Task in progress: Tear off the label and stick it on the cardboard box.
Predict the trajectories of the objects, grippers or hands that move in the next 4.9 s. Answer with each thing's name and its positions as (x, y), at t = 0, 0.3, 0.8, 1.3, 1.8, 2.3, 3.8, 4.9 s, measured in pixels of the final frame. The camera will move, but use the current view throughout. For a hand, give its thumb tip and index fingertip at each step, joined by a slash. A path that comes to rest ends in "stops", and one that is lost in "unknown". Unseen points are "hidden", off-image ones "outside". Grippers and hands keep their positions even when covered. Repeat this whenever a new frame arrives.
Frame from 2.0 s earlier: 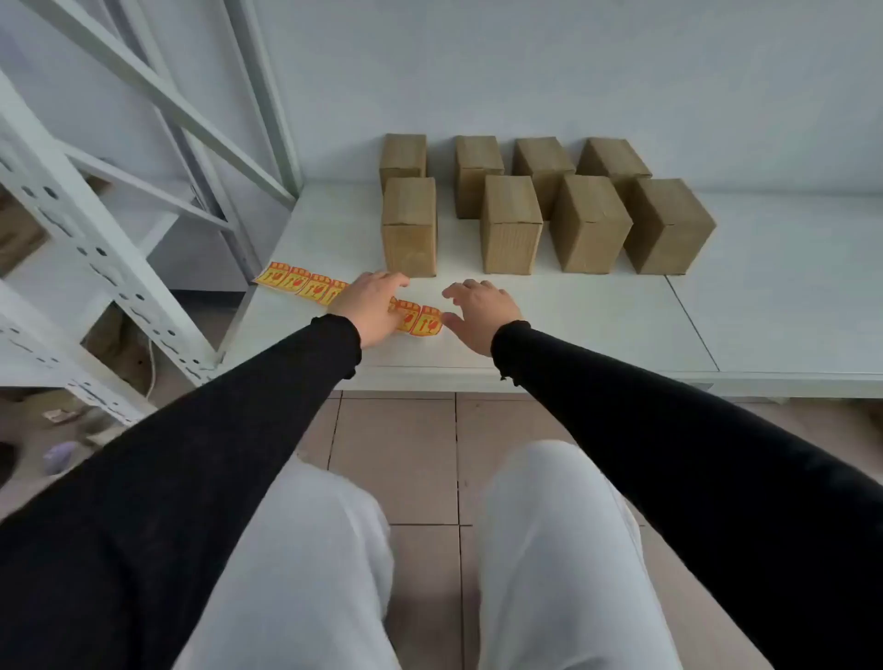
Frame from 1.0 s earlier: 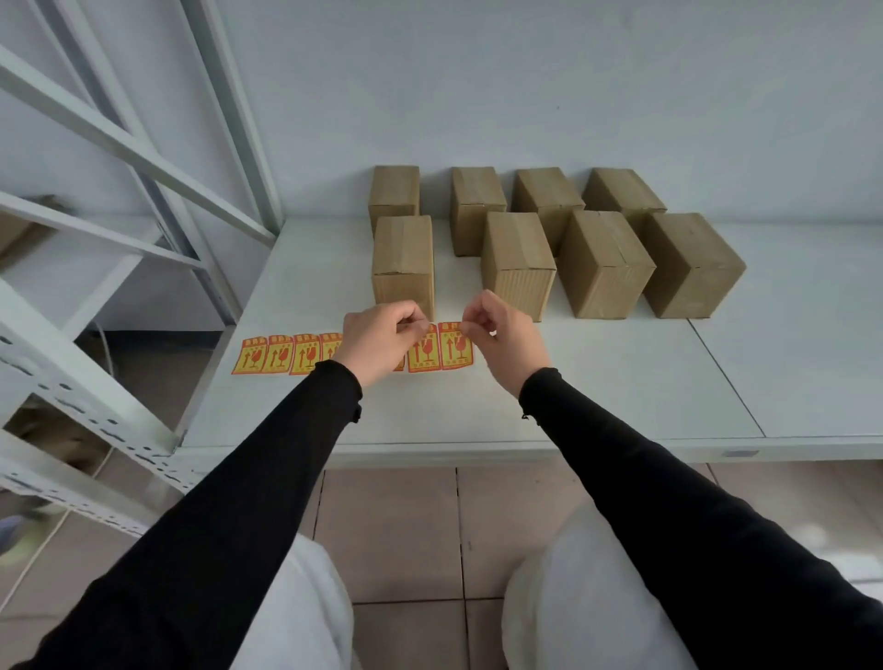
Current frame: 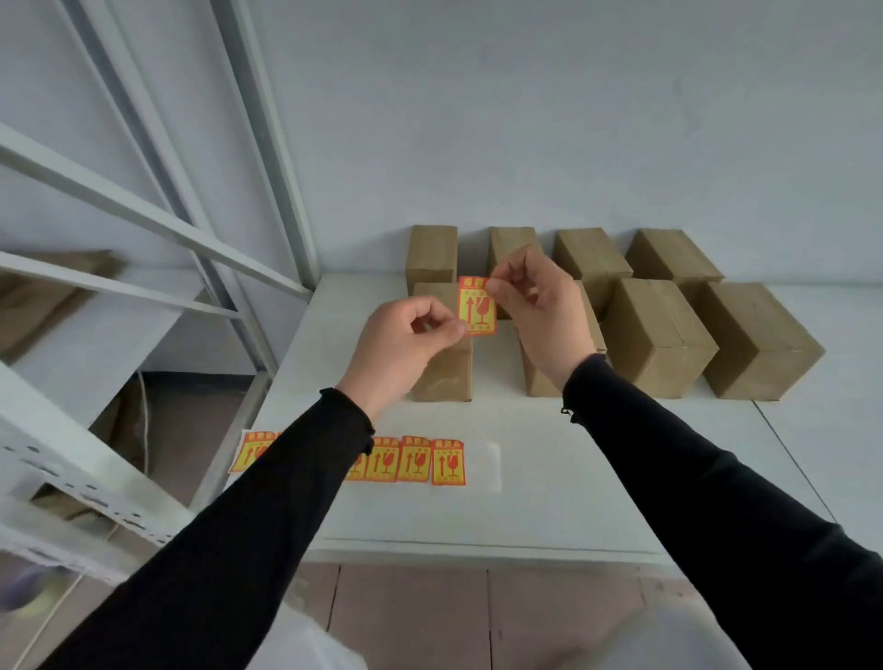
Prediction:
yellow and red fragile label: (476, 305) (444, 231) (435, 238) (436, 244) stops
yellow and red fragile label: (447, 461) (447, 461) (447, 461) (447, 461) (447, 461) (447, 461) (447, 461) (471, 446)
yellow and red fragile label: (414, 459) (414, 459) (414, 459) (414, 459) (414, 459) (414, 459) (414, 459) (433, 449)
yellow and red fragile label: (382, 459) (382, 459) (382, 459) (382, 459) (382, 459) (382, 459) hidden (406, 471)
white backing strip with labels: (367, 460) (367, 460) (367, 460) (367, 460) (367, 460) (367, 460) (367, 460) (395, 466)
left hand: (466, 322)/(460, 335) (434, 244)/(435, 254) (425, 243)/(420, 250) (426, 248)/(421, 255) (428, 247)/(418, 242) (427, 247)/(419, 242) (424, 446)/(418, 427) (440, 426)/(438, 439)
right hand: (492, 283)/(497, 286) (459, 213)/(461, 215) (445, 223)/(446, 226) (445, 233)/(446, 234) (453, 235)/(452, 229) (438, 255)/(445, 235) (469, 451)/(472, 422) (472, 418)/(478, 423)

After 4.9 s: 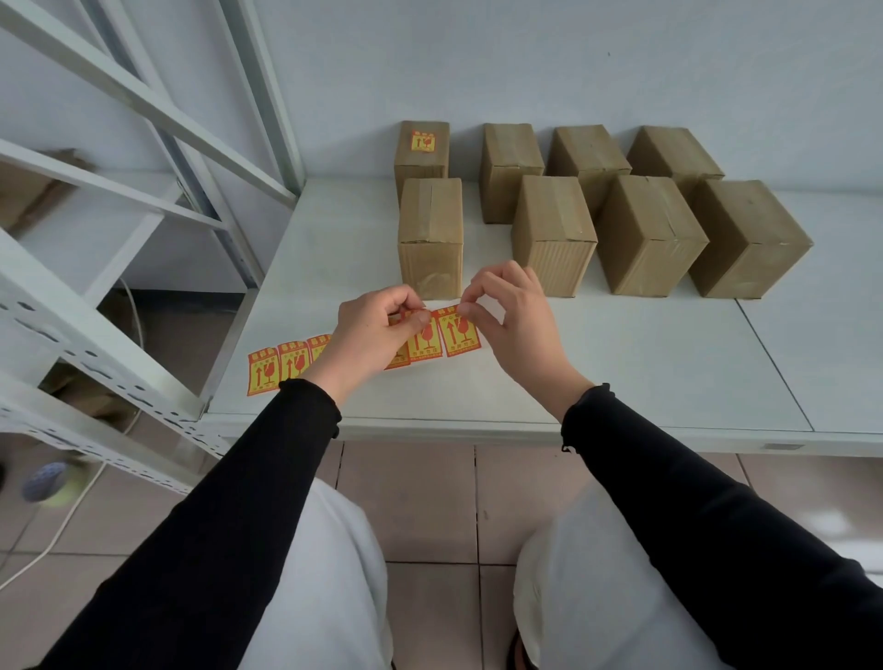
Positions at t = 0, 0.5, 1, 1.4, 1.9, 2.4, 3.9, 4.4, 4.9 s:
yellow and red fragile label: (459, 330) (472, 304) (533, 196) (537, 108) (516, 136) stops
yellow and red fragile label: (424, 338) (418, 358) stops
white backing strip with labels: (386, 349) (379, 361) stops
left hand: (429, 312)/(427, 324) (427, 314)/(428, 303) (519, 218)/(514, 231) (525, 123)/(522, 133) (501, 148)/(494, 152) (503, 149)/(493, 159) (478, 103)/(478, 114) (412, 338)/(410, 323) (398, 337)/(396, 343)
right hand: (461, 303)/(467, 308) (481, 281)/(489, 292) (552, 169)/(554, 178) (552, 80)/(553, 86) (526, 116)/(526, 121) (523, 129)/(525, 135) (569, 153)/(562, 146) (467, 337)/(464, 326) (441, 350)/(445, 338)

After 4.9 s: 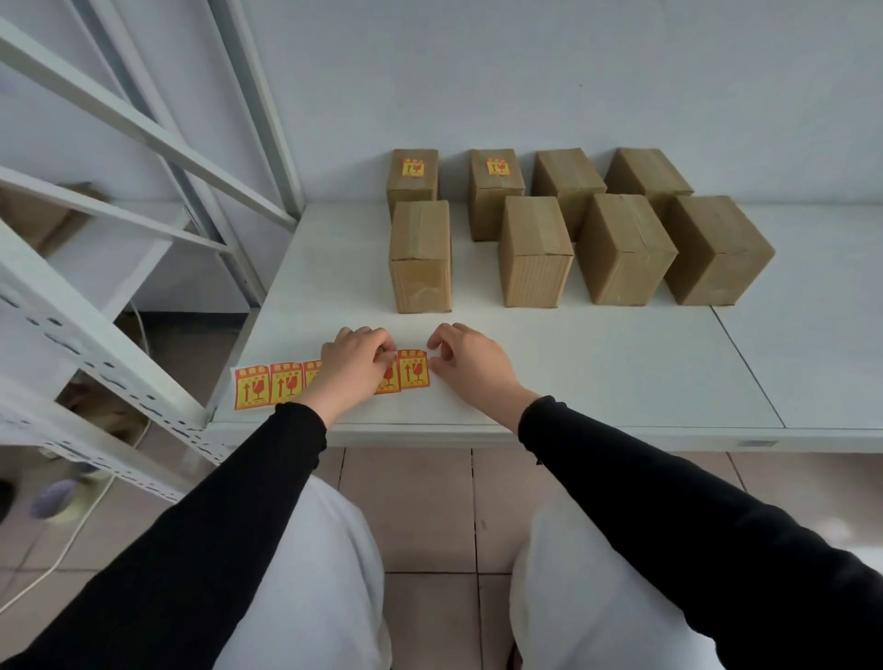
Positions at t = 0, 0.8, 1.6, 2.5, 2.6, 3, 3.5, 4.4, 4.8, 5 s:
yellow and red fragile label: (413, 369) (439, 340) (550, 165) (573, 162) stops
white backing strip with labels: (370, 376) (470, 341) stops
left hand: (391, 348)/(389, 353) (386, 342)/(388, 332) (535, 185)/(532, 193) (566, 163)/(562, 178) (567, 164)/(561, 178) (569, 171)/(559, 178) (562, 172)/(560, 177) (558, 166)/(556, 171) (540, 161)/(537, 172) (492, 225)/(493, 232)
right hand: (431, 359)/(434, 347) (448, 319)/(449, 327) (573, 143)/(572, 153) (586, 144)/(580, 151) (583, 148)/(578, 154) (586, 151)/(580, 158) (587, 149)/(581, 154) (585, 165)/(578, 155) (594, 173)/(583, 179) (556, 215)/(545, 220)

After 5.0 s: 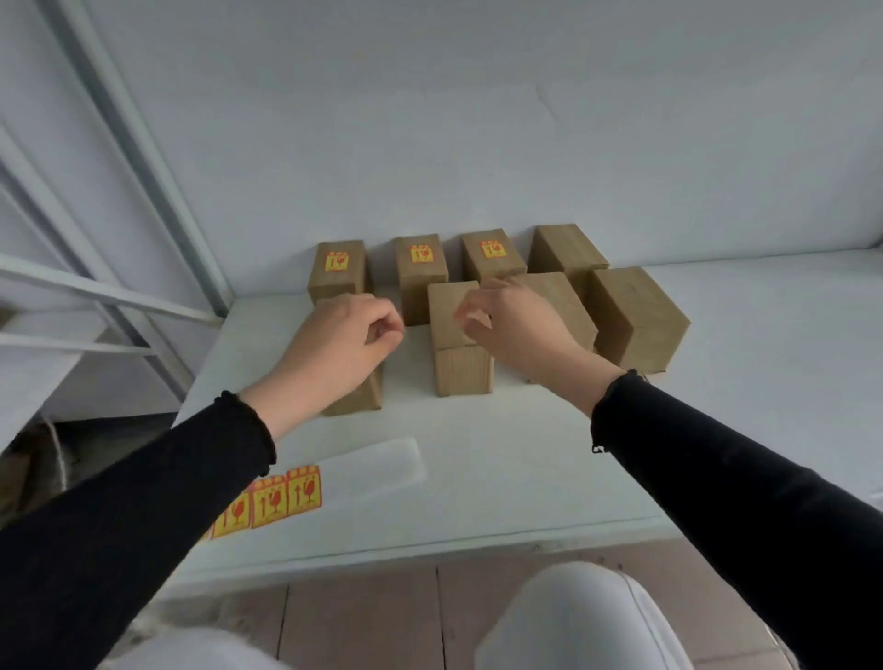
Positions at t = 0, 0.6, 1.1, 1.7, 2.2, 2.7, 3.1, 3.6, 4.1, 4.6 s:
yellow and red fragile label: (304, 489) (304, 489) (344, 477) (367, 466) (400, 430) (451, 380) (540, 300) (582, 213) (578, 238) (571, 242)
yellow and red fragile label: (269, 500) (290, 498) (309, 496) (332, 485) (352, 485) (366, 483) (366, 483) hidden hidden hidden
white backing strip with labels: (288, 495) (288, 495) (324, 482) (355, 467) (373, 474) (380, 468) stops
left hand: (399, 329)/(401, 336) (298, 479)/(290, 460) (318, 448)/(323, 464) (344, 437)/(348, 450) (360, 445)/(365, 459) (425, 388)/(424, 397) (529, 321)/(527, 328) (569, 226)/(569, 234) (566, 247)/(568, 255) (568, 250)/(563, 258)
right hand: (465, 312)/(458, 315) (341, 477)/(338, 453) (365, 462)/(368, 447) (378, 431)/(385, 436) (421, 402)/(421, 410) (467, 352)/(474, 360) (557, 279)/(563, 284) (596, 200)/(593, 202) (585, 226)/(584, 227) (575, 229)/(575, 231)

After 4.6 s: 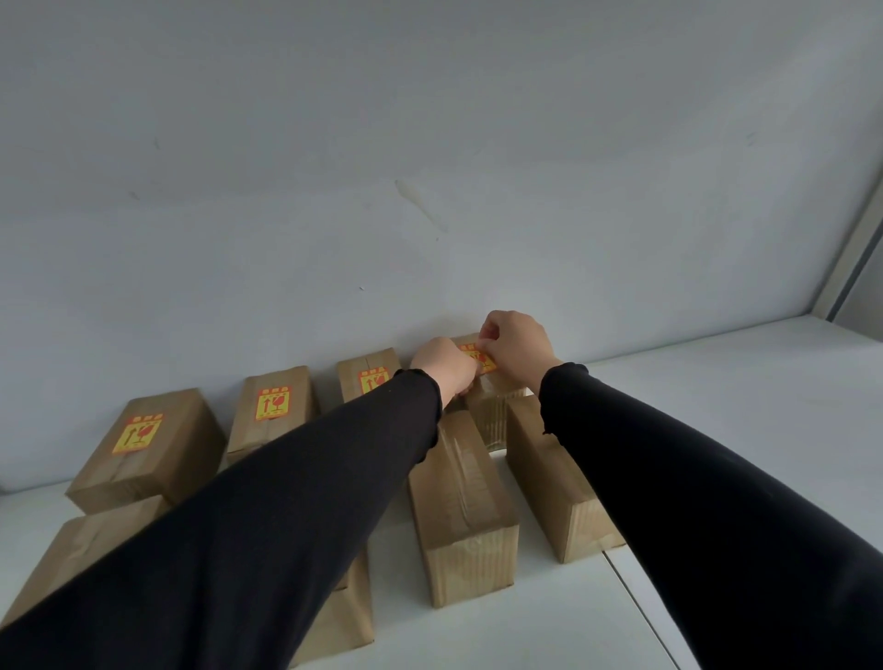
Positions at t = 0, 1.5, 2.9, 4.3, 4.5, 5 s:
yellow and red fragile label: hidden hidden outside outside (42, 592) (70, 594)
left hand: (476, 370)/(471, 381) (440, 362)/(445, 359) outside outside (25, 615)/(29, 633) (45, 619)/(41, 635)
right hand: (482, 340)/(482, 342) (515, 358)/(492, 342) outside (65, 522)/(75, 536) (98, 525)/(103, 535) (112, 529)/(121, 538)

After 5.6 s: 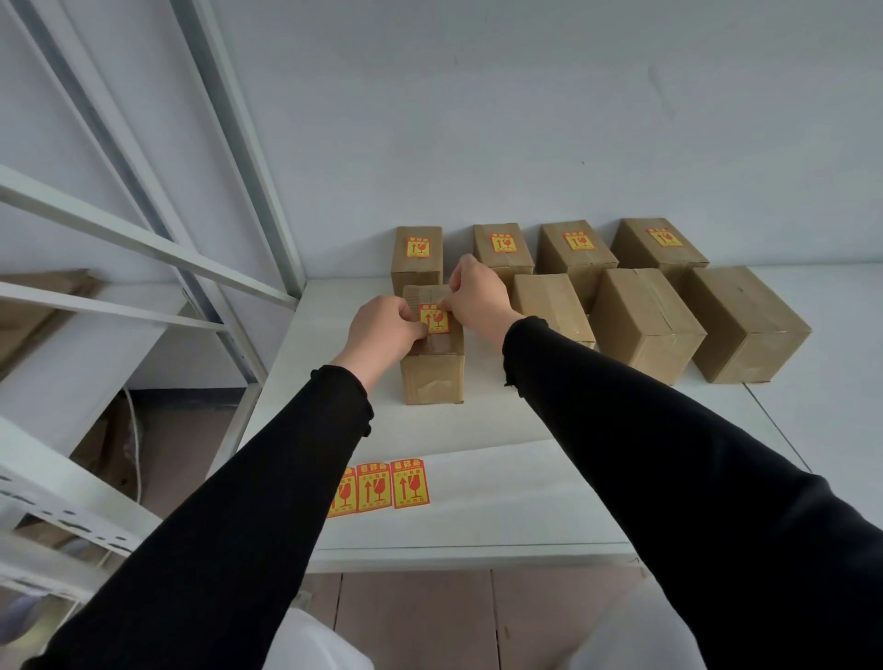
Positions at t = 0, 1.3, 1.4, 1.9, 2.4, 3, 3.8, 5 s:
yellow and red fragile label: (408, 482) (408, 482) (408, 482) (408, 482) (414, 480) (430, 463) (555, 331) (557, 305)
left hand: (424, 327)/(414, 332) (398, 326)/(405, 308) (385, 341)/(396, 323) (386, 476)/(382, 449) (375, 453)/(381, 464) (375, 458)/(377, 465) (538, 345)/(538, 354) (544, 311)/(535, 324)
right hand: (446, 295)/(455, 281) (462, 314)/(447, 302) (462, 325)/(446, 308) (421, 471)/(426, 448) (428, 473)/(432, 455) (446, 435)/(452, 445) (571, 303)/(577, 311) (563, 284)/(567, 290)

